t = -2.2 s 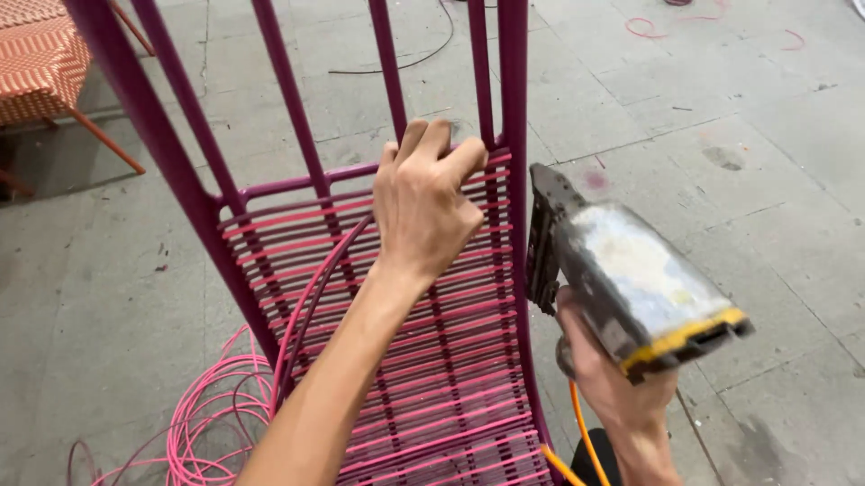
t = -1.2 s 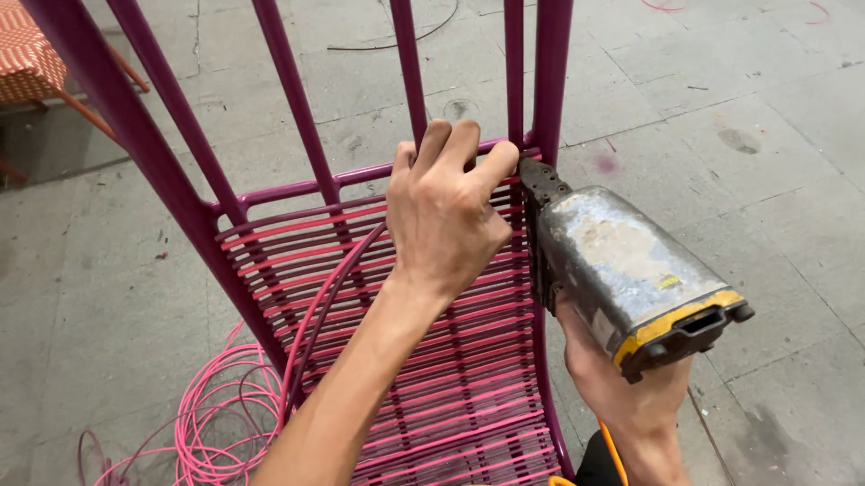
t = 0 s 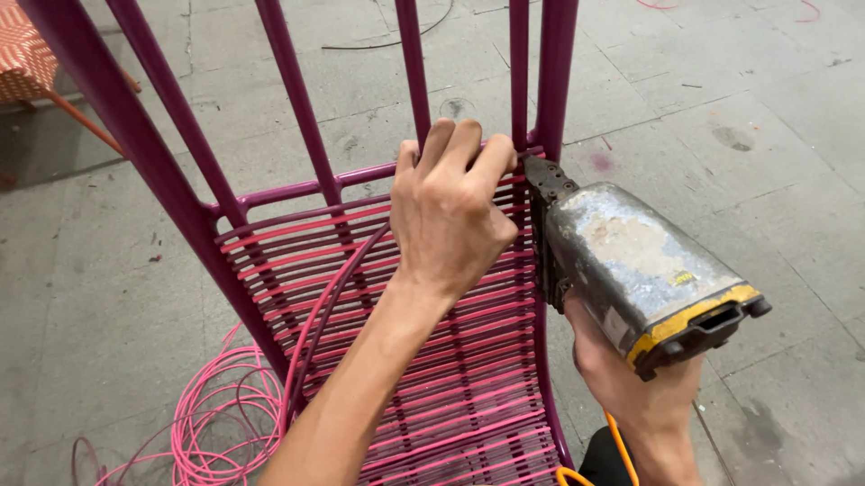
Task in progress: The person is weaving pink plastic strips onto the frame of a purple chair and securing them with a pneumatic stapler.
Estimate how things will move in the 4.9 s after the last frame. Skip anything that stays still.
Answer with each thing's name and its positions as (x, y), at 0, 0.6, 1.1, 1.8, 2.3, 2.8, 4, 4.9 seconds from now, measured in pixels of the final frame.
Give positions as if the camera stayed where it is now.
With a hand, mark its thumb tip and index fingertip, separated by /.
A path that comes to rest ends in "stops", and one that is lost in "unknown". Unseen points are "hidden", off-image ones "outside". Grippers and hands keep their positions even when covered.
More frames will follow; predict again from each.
pneumatic stapler: (635, 267) (659, 334) outside outside stops
yellow-handled cutters: hidden outside outside (487, 485) (540, 472) (643, 332) (464, 470) (444, 480)
pair of pink and purple plastic strips: (335, 283) (336, 299) (335, 308) (350, 308) (360, 318) (372, 334) (317, 316) (323, 333)
left hand: (495, 175)/(500, 168) (481, 175)/(498, 159) (481, 177)/(515, 160) (547, 165)/(548, 160) (569, 177)/(554, 177) (599, 209)/(579, 201) (503, 154)/(499, 155) (498, 196)/(501, 193)
right hand: (571, 300)/(600, 269) (570, 297)/(601, 260) outside outside/(469, 462) (546, 476)/(542, 455) (614, 311)/(584, 282) (456, 475)/(471, 447) (532, 182)/(528, 169)

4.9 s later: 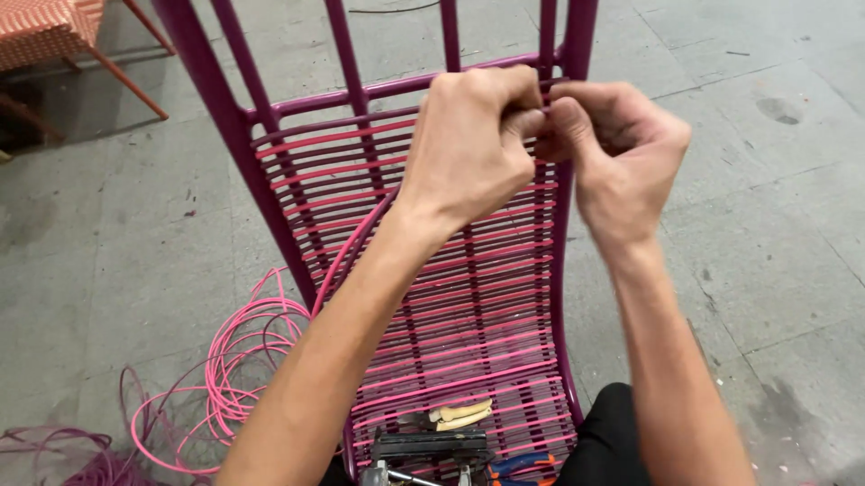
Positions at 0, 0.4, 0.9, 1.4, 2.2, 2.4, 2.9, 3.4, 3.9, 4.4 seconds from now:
pair of pink and purple plastic strips: (354, 243) (344, 245) (366, 229) (370, 223) (379, 218) (381, 219) (388, 223) (368, 236) (372, 224) (372, 223)
left hand: (525, 114)/(528, 111) (512, 139)/(547, 134) (494, 94)/(508, 85) (492, 106)/(523, 83) (509, 102)/(543, 64) (509, 99)/(543, 64) (511, 109)/(545, 72) (500, 114)/(538, 75) stops
right hand: (559, 100)/(556, 89) (604, 114)/(587, 132) (592, 51)/(601, 53) (575, 52)/(605, 49) (576, 53)/(565, 44) (577, 59)/(561, 46) (593, 67)/(578, 40) (591, 74)/(580, 53) (575, 92)/(577, 82) (575, 96)/(579, 82)

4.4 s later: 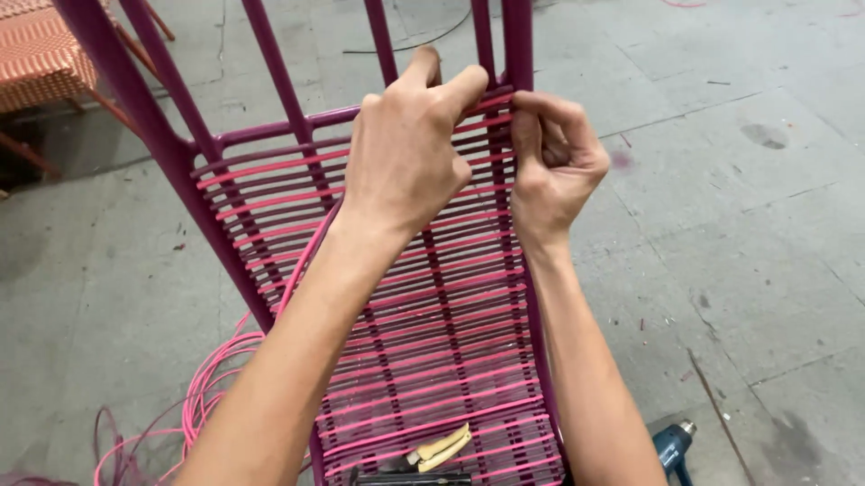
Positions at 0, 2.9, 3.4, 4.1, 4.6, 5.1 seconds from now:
pneumatic stapler: (411, 479) hidden hidden (552, 270) (511, 334) outside
pair of pink and purple plastic strips: (311, 250) (330, 231) (331, 226) (324, 269) (330, 265) (433, 143)
left hand: (441, 130)/(470, 92) (439, 154)/(472, 114) (443, 156)/(474, 111) (446, 160)/(473, 120) (468, 134)/(471, 115) (399, 174)/(402, 150)

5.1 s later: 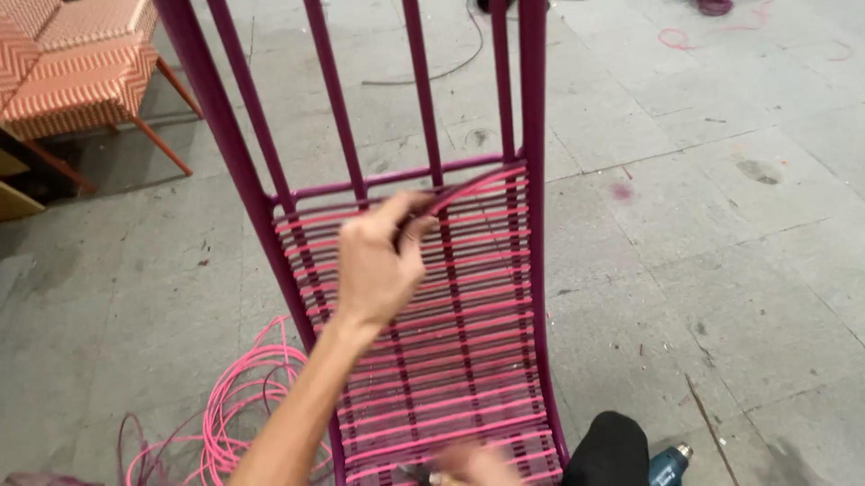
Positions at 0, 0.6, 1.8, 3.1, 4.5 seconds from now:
pair of pink and purple plastic strips: (453, 193) (256, 317) (253, 308) (264, 307) (271, 271)
left hand: (425, 216)/(429, 198) (353, 208)/(384, 185) (366, 187)/(387, 171) (367, 196)/(388, 169) (408, 181)/(408, 181)

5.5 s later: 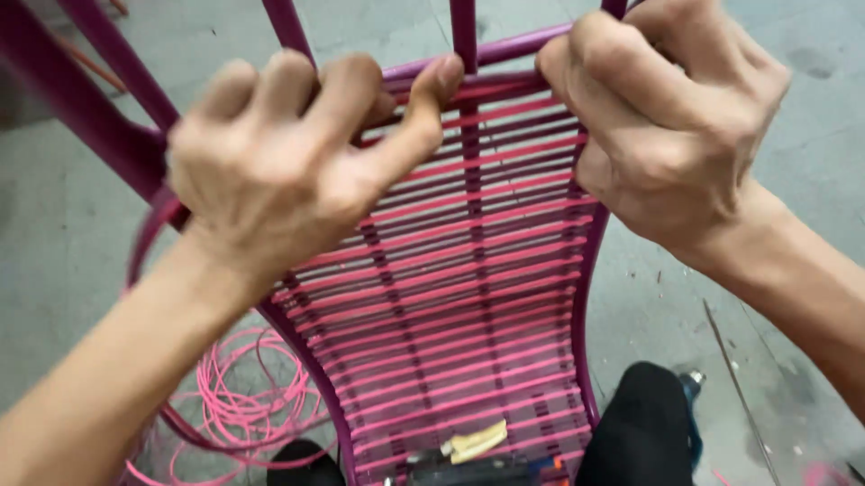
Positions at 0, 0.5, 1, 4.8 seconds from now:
pneumatic stapler: (470, 472) (470, 472) (470, 472) (471, 432)
pair of pink and purple plastic strips: (149, 236) (156, 247) (166, 279) (157, 265)
left hand: (425, 97)/(416, 97) (408, 86)/(414, 86) (388, 95)/(404, 82) (404, 108)/(449, 64)
right hand: (592, 113)/(566, 50) (504, 111)/(484, 81) (511, 89)/(473, 56) (500, 454)/(491, 452)

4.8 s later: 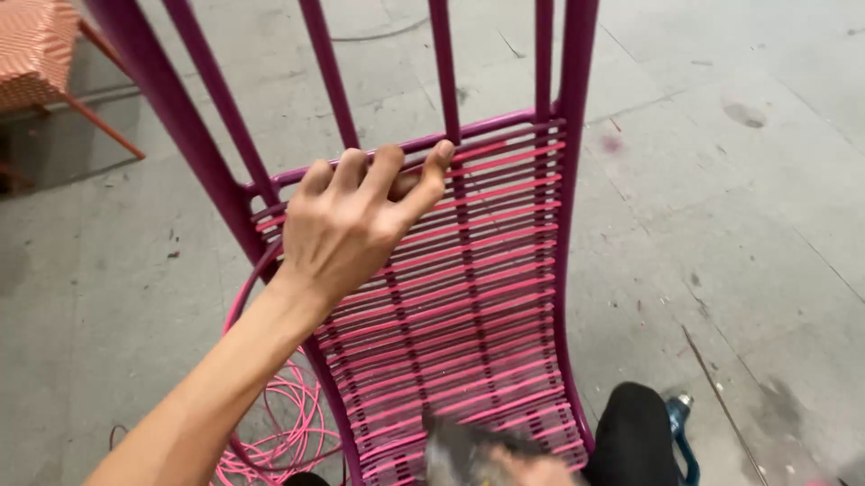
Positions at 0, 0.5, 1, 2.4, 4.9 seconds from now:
pneumatic stapler: (473, 452) (485, 472) outside outside (501, 420)
pair of pink and purple plastic strips: (249, 286) (228, 335) (366, 199) (128, 321) (95, 313)
left hand: (413, 173)/(442, 145) (345, 213)/(350, 179) (296, 235)/(328, 209) (279, 211)/(305, 193) (276, 198)/(299, 187)

